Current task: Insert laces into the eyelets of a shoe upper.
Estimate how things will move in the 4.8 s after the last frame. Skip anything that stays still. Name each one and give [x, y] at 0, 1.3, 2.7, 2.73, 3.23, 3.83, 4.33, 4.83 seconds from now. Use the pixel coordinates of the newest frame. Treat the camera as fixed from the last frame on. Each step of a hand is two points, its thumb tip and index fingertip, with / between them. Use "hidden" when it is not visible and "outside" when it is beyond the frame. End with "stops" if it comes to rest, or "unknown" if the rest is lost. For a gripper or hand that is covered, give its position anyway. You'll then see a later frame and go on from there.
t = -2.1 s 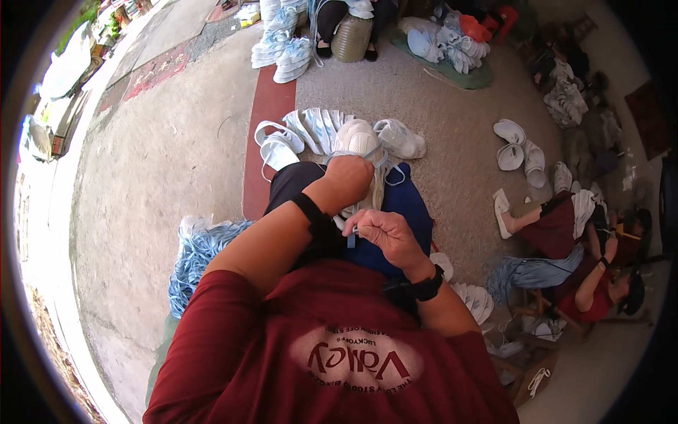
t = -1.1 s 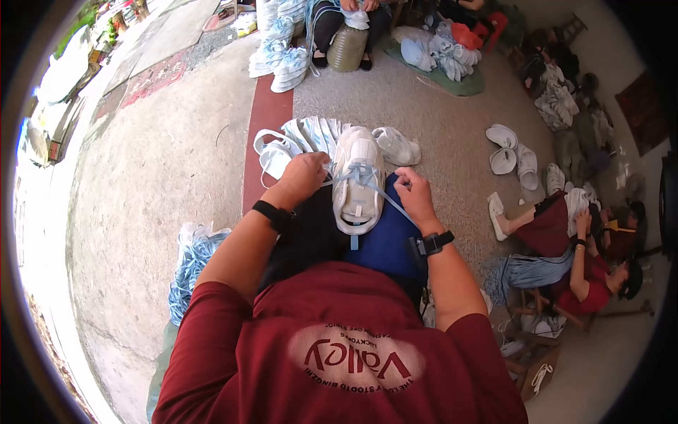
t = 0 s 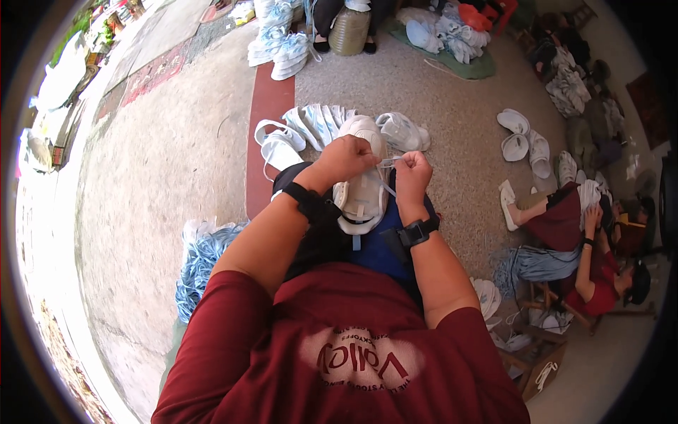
light blue shoelace: [383, 164] [365, 164] [362, 171] [364, 169] [361, 168] [351, 170] [346, 169] [361, 168]
left hand: [375, 159]/[360, 162] [354, 153]/[346, 163] [264, 201]/[260, 200] [262, 204]/[258, 203] [246, 214]/[245, 213] [256, 210]/[257, 211] [248, 203]/[247, 206] [202, 213]/[199, 217]
right hand: [395, 160]/[397, 161] [387, 169]/[386, 178] [434, 226]/[437, 226] [434, 231]/[437, 230] [374, 170]/[375, 170] [366, 171]/[367, 173] [356, 162]/[366, 165] [360, 176]/[377, 162]

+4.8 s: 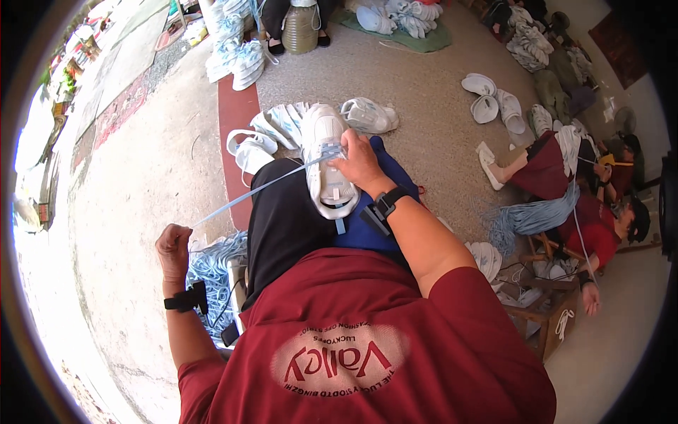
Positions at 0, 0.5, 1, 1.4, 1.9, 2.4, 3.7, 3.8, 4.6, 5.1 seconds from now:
left hand: [188, 229]/[185, 234] [171, 252]/[171, 252] [137, 271]/[129, 255] [299, 173]/[298, 153] [195, 230]/[196, 228] [157, 319]/[157, 318] [305, 162]/[302, 165] [307, 160]/[304, 164] [318, 148]/[317, 151] [319, 152]/[313, 155]
right hand: [330, 163]/[344, 145] [396, 173]/[402, 176] [443, 201]/[445, 201] [363, 172]/[359, 160] [445, 201]/[443, 203] [500, 284]/[498, 288] [344, 152]/[353, 154] [345, 152]/[352, 154] [332, 163]/[333, 162] [336, 162]/[329, 153]

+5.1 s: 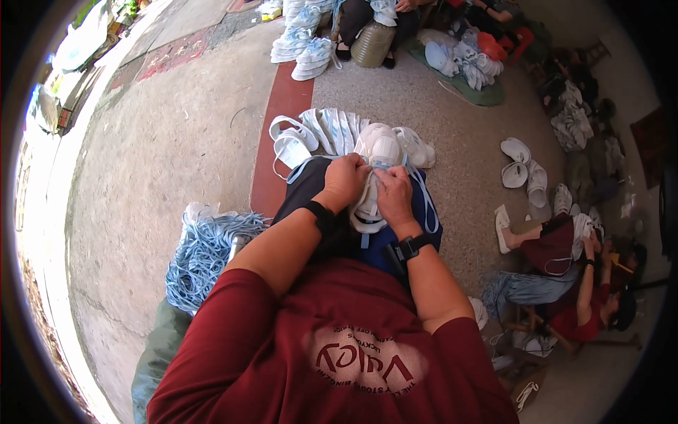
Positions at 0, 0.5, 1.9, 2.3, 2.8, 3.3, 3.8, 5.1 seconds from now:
left hand: [368, 167]/[361, 167] [367, 178]/[360, 175] [153, 216]/[152, 217] [327, 170]/[332, 160] [361, 168]/[356, 168] [373, 165]/[374, 164] [352, 169]/[350, 160] [139, 222]/[135, 225]
right hand: [381, 181]/[377, 171] [373, 178]/[373, 177] [505, 297]/[504, 299] [407, 188]/[412, 177] [397, 177]/[399, 182] [396, 175]/[394, 183] [403, 189]/[404, 192] [523, 311]/[522, 316]

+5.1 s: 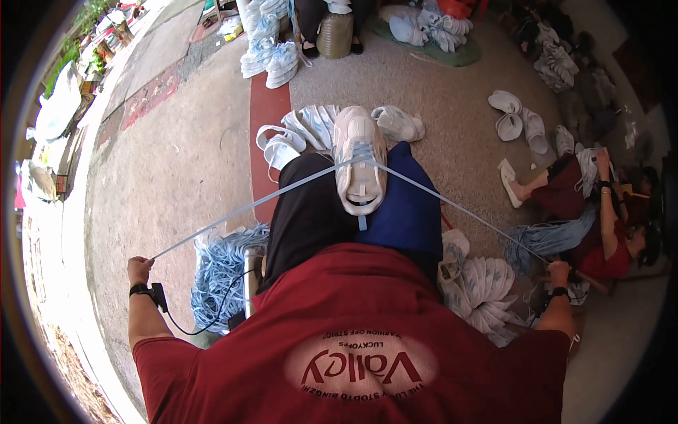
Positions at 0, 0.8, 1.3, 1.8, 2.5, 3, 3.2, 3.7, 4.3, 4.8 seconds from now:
left hand: [153, 259]/[151, 262] [341, 159]/[337, 163] [341, 159]/[337, 165] [346, 156]/[345, 162] [349, 166]/[348, 164] [366, 180]/[368, 172] [361, 180]/[362, 175] [351, 179]/[349, 178] [353, 171]/[352, 171] [354, 170]/[355, 166]
right hand: [547, 262]/[548, 266] [381, 156]/[387, 160] [376, 156]/[382, 158] [378, 167]/[382, 169] [356, 165]/[356, 162] [386, 181]/[388, 181] [373, 172]/[373, 171] [369, 170]/[370, 171] [387, 165]/[383, 163] [390, 166]/[387, 163]

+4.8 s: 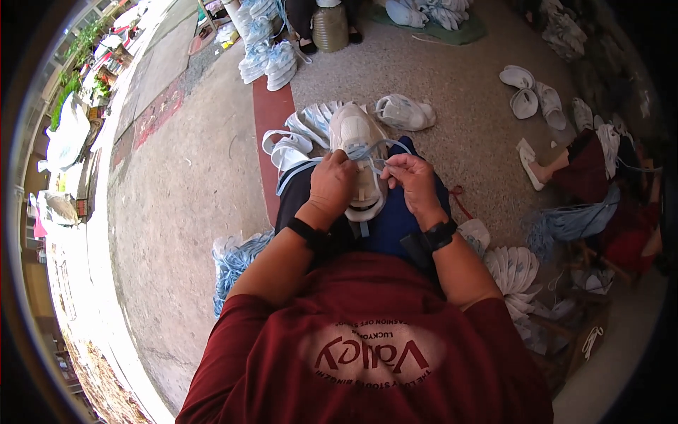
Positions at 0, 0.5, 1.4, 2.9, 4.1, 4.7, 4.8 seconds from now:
left hand: [351, 173]/[352, 169] [368, 173]/[367, 170] [360, 199]/[358, 196] [297, 153]/[302, 161] [335, 147]/[340, 159] [332, 151]/[330, 156] [336, 152]/[338, 160]
right hand: [388, 166]/[384, 163] [382, 162]/[380, 164] [363, 172]/[368, 172] [411, 158]/[406, 164] [378, 150]/[380, 163] [376, 158]/[383, 171] [377, 159]/[383, 171]

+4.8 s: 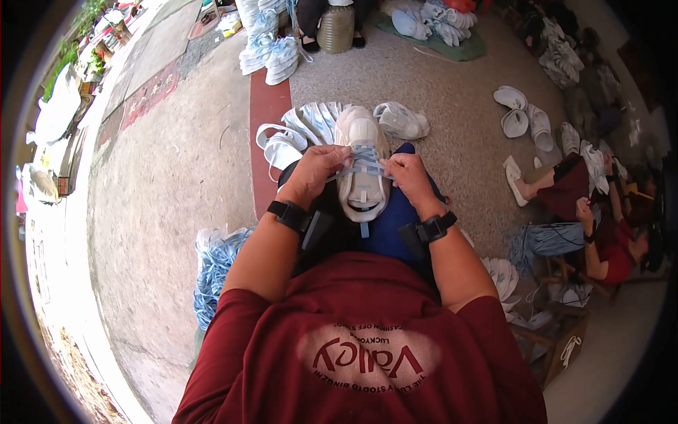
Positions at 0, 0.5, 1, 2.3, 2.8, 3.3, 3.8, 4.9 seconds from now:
left hand: [342, 150]/[342, 159] [329, 158]/[320, 161] [306, 177]/[300, 177] [305, 174]/[302, 172] [309, 163]/[305, 160] [320, 168]/[315, 168] [322, 166]/[317, 165] [346, 182]/[348, 176]
right hand: [381, 162]/[385, 175] [421, 165]/[424, 161] [451, 184]/[457, 193] [382, 168]/[379, 164] [379, 162]/[379, 161] [387, 148]/[387, 150] [379, 157]/[384, 163] [381, 175]/[382, 166]

